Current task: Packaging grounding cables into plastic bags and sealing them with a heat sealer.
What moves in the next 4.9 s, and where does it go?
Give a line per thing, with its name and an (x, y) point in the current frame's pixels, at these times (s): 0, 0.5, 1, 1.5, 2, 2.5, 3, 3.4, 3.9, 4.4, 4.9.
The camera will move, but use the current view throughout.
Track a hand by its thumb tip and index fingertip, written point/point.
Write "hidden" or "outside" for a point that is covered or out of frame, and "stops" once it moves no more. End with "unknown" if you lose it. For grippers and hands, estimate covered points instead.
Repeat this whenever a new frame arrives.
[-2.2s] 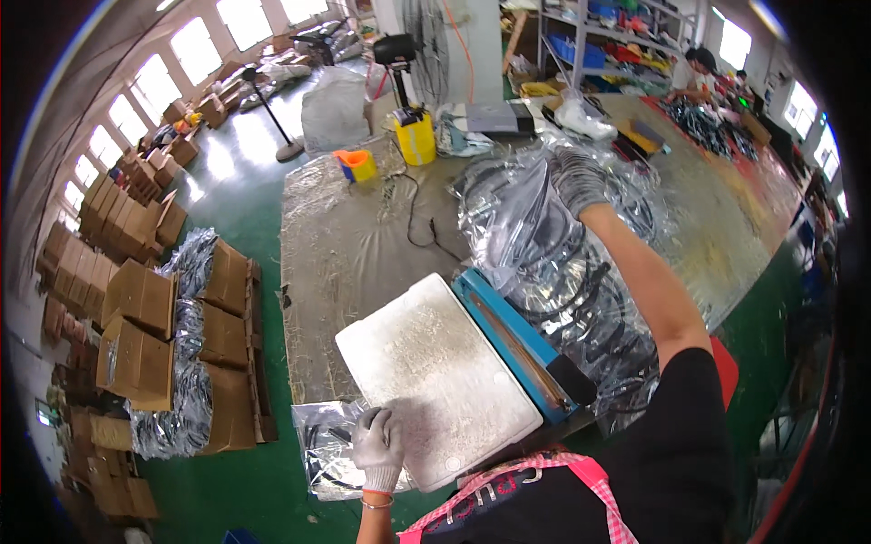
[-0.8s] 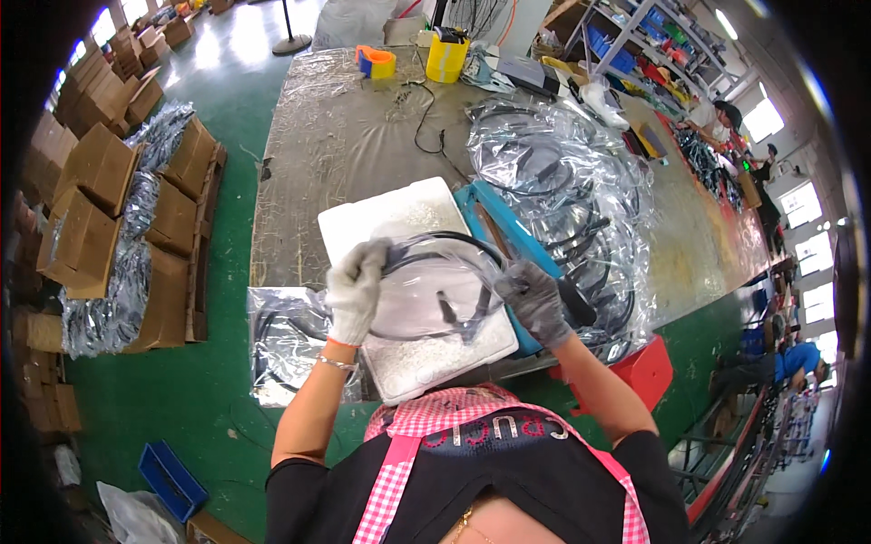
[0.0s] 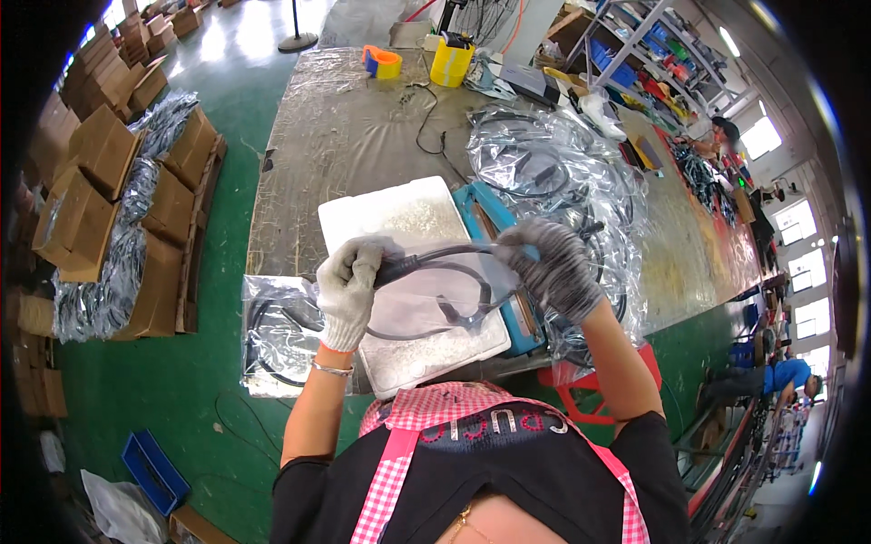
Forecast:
black clamp cable in clear plastic bag: (429, 291) (438, 290) (448, 303) (441, 302) (442, 298) (447, 295) (447, 294) (447, 295) (447, 289) (447, 287) (455, 287)
left hand: (369, 249)/(386, 248) (411, 193)/(425, 188) (486, 241)/(477, 241) (484, 224)/(473, 225) (484, 224)/(474, 226) (484, 221)/(475, 222) (477, 223)/(469, 221) (479, 224)/(468, 220) (380, 246)/(388, 256) (423, 347)/(417, 329) (431, 324)/(444, 324)
right hand: (496, 271)/(504, 226) (489, 290)/(505, 283) (512, 256)/(516, 234) (500, 239)/(496, 227) (500, 233)/(497, 220) (499, 228)/(495, 220) (525, 323)/(519, 296) (516, 304)/(531, 290) (519, 295)/(529, 293) (517, 296)/(526, 292) (513, 294)/(521, 290)

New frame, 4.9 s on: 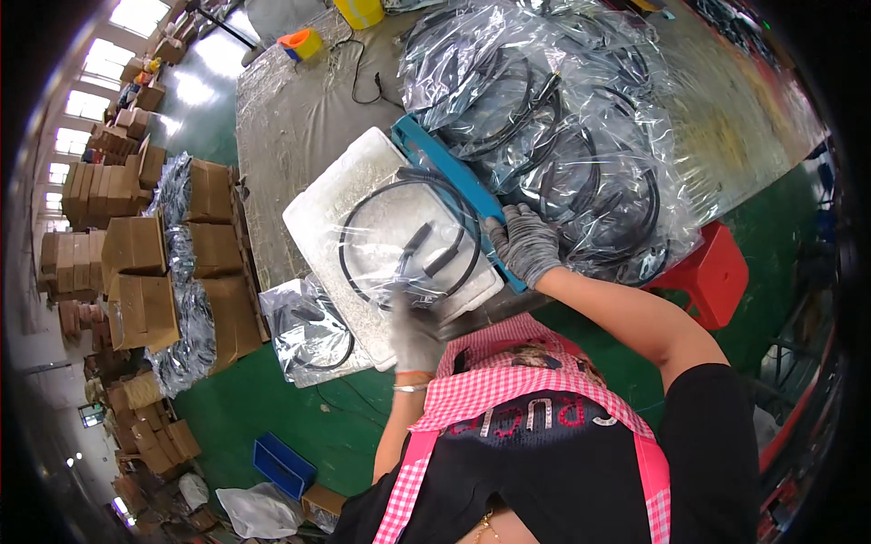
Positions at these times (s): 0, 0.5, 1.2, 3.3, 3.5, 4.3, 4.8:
black clamp cable in clear plastic bag: (411, 242) (368, 273) (300, 339) (286, 322) stops
left hand: (401, 287)/(422, 280) (383, 300)/(393, 299) (314, 318)/(288, 303) (418, 180)/(415, 185) (436, 173)/(431, 176) (412, 159)/(413, 167) (422, 159)/(419, 165)
right hand: (490, 221)/(508, 210) (494, 261)/(486, 258) (371, 343)/(381, 337) (548, 248)/(542, 254) (521, 196)/(521, 178) (499, 240)/(499, 206) (502, 249)/(505, 213)

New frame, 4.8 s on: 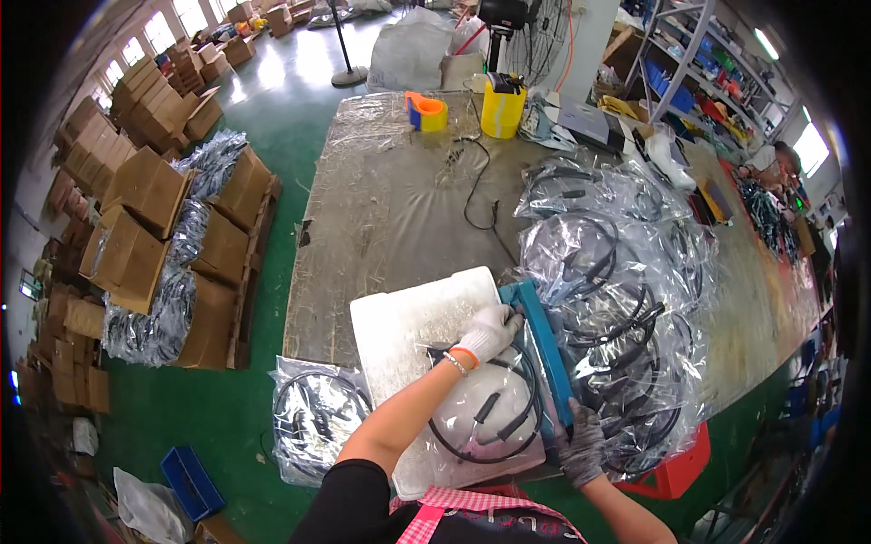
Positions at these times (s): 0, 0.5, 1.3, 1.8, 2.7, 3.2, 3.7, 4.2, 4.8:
black clamp cable in clear plastic bag: (486, 405) (488, 403) (489, 406) (485, 404) (483, 402) (464, 432) (329, 422) (324, 419) (316, 416)
black clamp cable in clear plastic bag: (569, 254) (569, 254) (569, 254) (569, 254) (569, 254) hidden hidden hidden (599, 250)
blue heat sealer: (544, 360) (541, 362) (545, 360) (537, 360) (547, 370) (558, 373) stops
left hand: (520, 319)/(509, 319) (491, 332)/(487, 321) (498, 337)/(493, 327) (491, 334)/(481, 325) (486, 331)/(474, 321) (422, 382)/(416, 384) (271, 396)/(278, 399) (362, 424)/(341, 390) (409, 417)/(395, 393)
right hand: (558, 428)/(573, 400) (562, 414)/(578, 402) (580, 399)/(585, 402) (565, 407)/(569, 408) (567, 403)/(571, 407) (536, 451)/(539, 439) (383, 415)/(385, 384) (395, 460)/(396, 443) (633, 252)/(646, 251)

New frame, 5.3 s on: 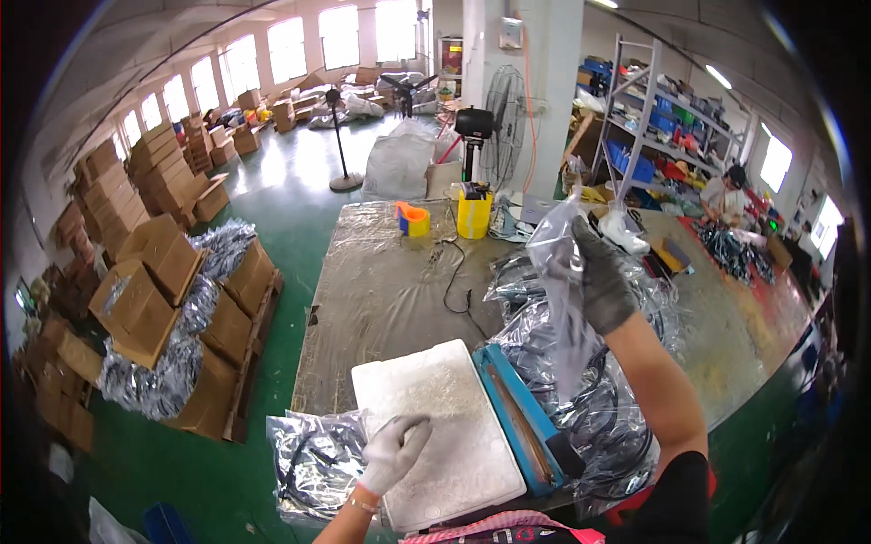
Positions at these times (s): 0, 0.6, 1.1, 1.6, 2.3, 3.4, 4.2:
black clamp cable in clear plastic bag: (565, 286) (440, 461) (446, 457) (454, 448) (458, 442) (465, 440) (453, 435)
blue heat sealer: (524, 415) (524, 415) (524, 415) (524, 415) (506, 408) stops
left hand: (427, 430)/(425, 421) (401, 384)/(408, 392) (503, 412)/(498, 411) (486, 374)/(482, 374) (453, 392)/(448, 386) (468, 497)/(424, 467) (404, 445)/(375, 431)
right hand: (576, 223)/(570, 236) (528, 431)/(527, 447) (548, 479)/(552, 475) (549, 415)/(552, 392) (527, 456)/(531, 428) (530, 451)/(534, 423) (523, 446)/(522, 420)

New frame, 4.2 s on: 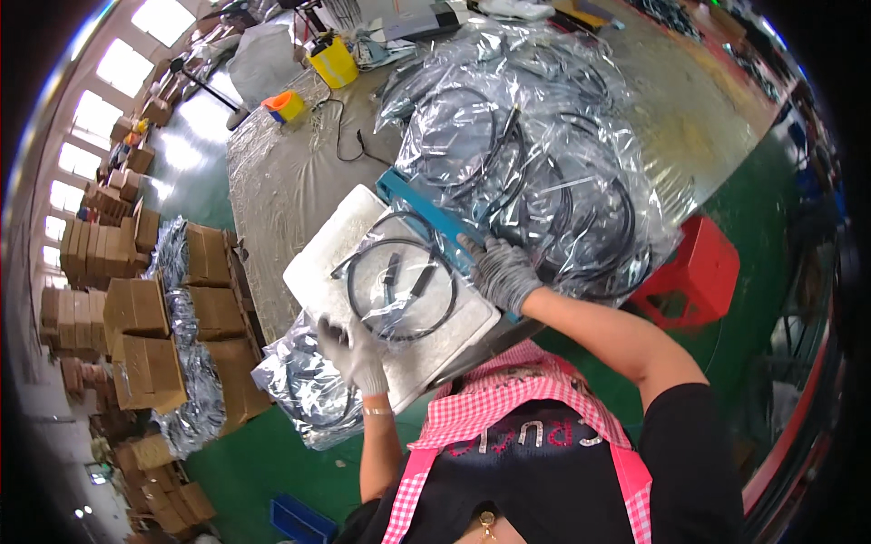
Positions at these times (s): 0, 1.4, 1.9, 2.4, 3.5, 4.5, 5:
black clamp cable in clear plastic bag: (400, 283) (398, 342) (291, 408) (326, 378) (313, 380) stops
black clamp cable in clear plastic bag: hidden hidden hidden hidden (534, 152) (416, 303) (430, 306)
blue heat sealer: (442, 231) (460, 232) stops
left hand: (354, 319)/(323, 320) (363, 378)/(358, 364) (259, 421)/(265, 408) (295, 368)/(277, 353) (318, 330)/(299, 318) (359, 266)/(364, 270) (374, 264)/(375, 266)
right hand: (480, 264)/(466, 235) (481, 305)/(492, 275) (308, 390)/(276, 349) (352, 357)/(367, 342) (524, 102)/(534, 114) (505, 309)/(509, 310) (462, 205)/(464, 208)

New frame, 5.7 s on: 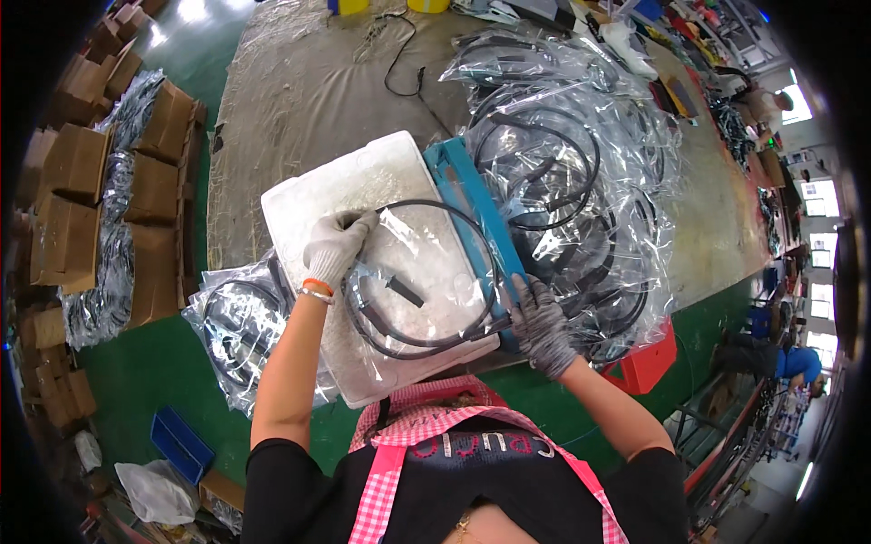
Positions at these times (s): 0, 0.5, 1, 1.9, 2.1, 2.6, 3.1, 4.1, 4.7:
black clamp cable in clear plastic bag: (422, 279) (414, 278) (423, 285) (419, 288) (402, 323) (256, 336) stops
blue heat sealer: (483, 231) (482, 224) (489, 233) (500, 253) stops
left hand: (376, 213)/(368, 223) (363, 215)/(360, 219) (404, 350)/(440, 358) (435, 318)/(450, 312) (374, 358)/(383, 352) (225, 342)/(200, 327) (269, 306)/(242, 273) (234, 357)/(212, 331) (293, 343)/(271, 306)
right hand: (513, 311)/(518, 275) (505, 293)/(521, 271) (507, 285)/(523, 275) (561, 273)/(548, 270) (490, 322)/(460, 327) (319, 338)/(325, 344) (343, 347)/(349, 343) (286, 337)/(289, 288) (323, 353)/(317, 318)

